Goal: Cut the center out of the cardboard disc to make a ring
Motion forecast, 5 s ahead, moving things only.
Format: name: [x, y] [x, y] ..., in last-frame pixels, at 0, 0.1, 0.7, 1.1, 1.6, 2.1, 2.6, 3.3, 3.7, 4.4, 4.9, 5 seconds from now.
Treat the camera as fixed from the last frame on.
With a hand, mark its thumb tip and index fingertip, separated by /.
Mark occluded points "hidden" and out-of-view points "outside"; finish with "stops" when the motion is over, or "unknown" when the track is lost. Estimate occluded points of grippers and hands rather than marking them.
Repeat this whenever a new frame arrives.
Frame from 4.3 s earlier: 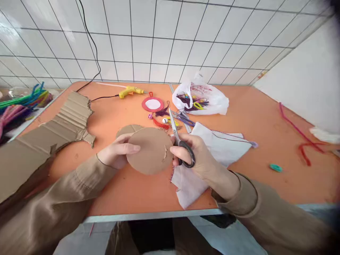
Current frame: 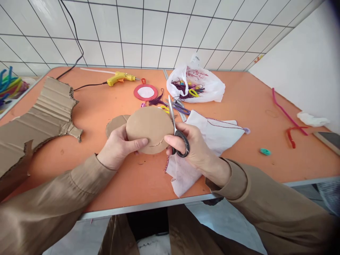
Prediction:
large cardboard disc: [150, 130] [153, 125] [150, 133] [149, 130] [150, 127] [150, 128] [156, 121] [153, 124] [147, 128] [151, 117] [148, 119] [148, 120]
black-handled scissors: [175, 130] [178, 128] [171, 136] [175, 131] [177, 128] [176, 129] [182, 123] [180, 125] [174, 127] [176, 120] [175, 122] [175, 122]
left hand: [151, 139]/[145, 128] [154, 140]/[139, 114] [161, 147]/[139, 104] [146, 128]/[125, 101] [152, 140]/[144, 129] [152, 142]/[142, 130] [148, 137]/[146, 136] [147, 135]/[145, 141] [152, 140]/[149, 136] [161, 136]/[160, 136] [155, 133]/[152, 139] [148, 126]/[148, 130]
right hand: [164, 137]/[168, 139] [165, 134]/[168, 136] [159, 143]/[165, 144] [162, 137]/[163, 140] [165, 133]/[167, 136] [161, 139]/[166, 136] [168, 132]/[168, 130] [166, 134]/[166, 132] [161, 136]/[164, 136] [161, 127]/[164, 128] [162, 129]/[163, 129] [161, 130]/[162, 129]

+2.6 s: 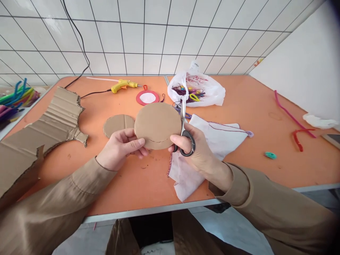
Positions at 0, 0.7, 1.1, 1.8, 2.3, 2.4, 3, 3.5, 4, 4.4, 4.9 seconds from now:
large cardboard disc: [158, 126] [155, 129] [149, 133] [153, 122] [150, 124] [150, 125] [155, 127] [154, 131] [154, 126] [131, 121] [141, 129]
black-handled scissors: [183, 127] [181, 130] [175, 131] [177, 124] [176, 126] [176, 127] [181, 126] [180, 127] [180, 125] [176, 125] [171, 133]
left hand: [151, 141]/[148, 140] [150, 139]/[147, 145] [154, 144]/[151, 140] [163, 140]/[162, 140] [157, 137]/[154, 143] [151, 131]/[151, 134] [152, 137]/[147, 130] [146, 136]/[144, 133] [149, 134]/[148, 132] [131, 126]/[127, 125] [134, 125]/[134, 128]
right hand: [170, 136]/[169, 134] [168, 138]/[168, 136] [163, 140]/[165, 140] [163, 131]/[166, 132] [163, 134]/[164, 134] [163, 134]/[164, 134] [169, 133]/[168, 132] [168, 135]/[168, 136] [168, 133]/[166, 132] [167, 129]/[164, 129] [172, 142]/[161, 142]

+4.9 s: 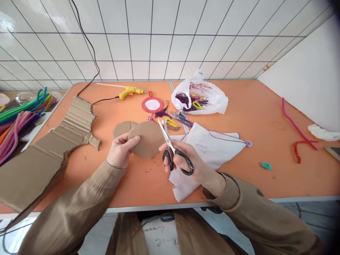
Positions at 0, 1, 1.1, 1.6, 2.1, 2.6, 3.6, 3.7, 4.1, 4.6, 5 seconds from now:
large cardboard disc: [147, 140] [157, 147] [157, 146] [157, 139] [153, 152] [156, 157] [138, 134] [136, 133] [137, 134] [140, 138] [141, 139]
black-handled scissors: [172, 147] [180, 142] [180, 140] [179, 139] [178, 140] [177, 141] [168, 154] [168, 153] [169, 153] [172, 154] [172, 154]
left hand: [141, 137]/[140, 137] [151, 145]/[153, 145] [151, 146]/[153, 148] [144, 147]/[159, 136] [153, 144]/[153, 141] [154, 153]/[158, 141] [134, 132]/[133, 123] [134, 132]/[132, 123] [136, 133]/[135, 126] [141, 140]/[142, 129] [144, 142]/[140, 133]
right hand: [172, 157]/[163, 152] [167, 147]/[172, 148] [169, 143]/[174, 144] [170, 145]/[171, 147] unknown

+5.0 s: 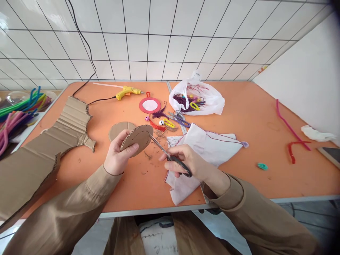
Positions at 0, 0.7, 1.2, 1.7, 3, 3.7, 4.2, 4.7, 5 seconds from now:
large cardboard disc: [137, 140] [131, 135] [134, 136] [139, 139] [136, 142] stops
left hand: [140, 143]/[137, 134] [129, 131]/[129, 126] [134, 134]/[133, 128] [138, 137]/[140, 132] [135, 137]/[137, 132] [136, 136]/[137, 133] [139, 141]/[140, 137] [139, 143]/[141, 134] [138, 141]/[140, 134]

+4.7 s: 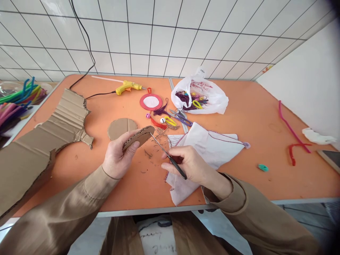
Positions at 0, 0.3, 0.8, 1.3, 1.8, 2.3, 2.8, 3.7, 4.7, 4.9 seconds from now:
left hand: [139, 141]/[142, 132] [139, 139]/[141, 131] [140, 141]/[142, 133] [137, 137]/[138, 131] [133, 133]/[134, 126] [134, 134]/[136, 126] [137, 137]/[139, 129] [140, 140]/[141, 132] [132, 130]/[132, 125] [135, 131]/[136, 128]
right hand: [160, 165]/[166, 164] [160, 166]/[166, 164] [161, 166]/[167, 166] [162, 167]/[165, 165] [159, 171]/[175, 170] [164, 170]/[162, 164] [162, 168]/[183, 165] [161, 164]/[182, 165] [167, 176]/[165, 168] [168, 173]/[170, 169]

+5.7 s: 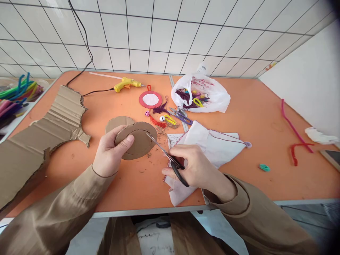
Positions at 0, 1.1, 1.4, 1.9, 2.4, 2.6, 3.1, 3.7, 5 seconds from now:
large cardboard disc: [136, 140] [138, 139] [130, 135] [136, 141] [138, 141] [139, 140] [140, 139] [136, 143] [139, 142]
left hand: [134, 135]/[137, 129] [138, 140]/[141, 132] [132, 132]/[131, 124] [135, 137]/[138, 131] [139, 138]/[140, 133] [140, 139]/[142, 133] [139, 140]/[143, 131] [134, 132]/[135, 129] [141, 142]/[143, 136]
right hand: [164, 168]/[183, 167] [164, 164]/[183, 165] [165, 170]/[181, 169] [164, 170]/[183, 168] [163, 167]/[185, 166] [161, 166]/[185, 166] [168, 163]/[186, 169] [167, 178]/[164, 167] [163, 167]/[182, 168]

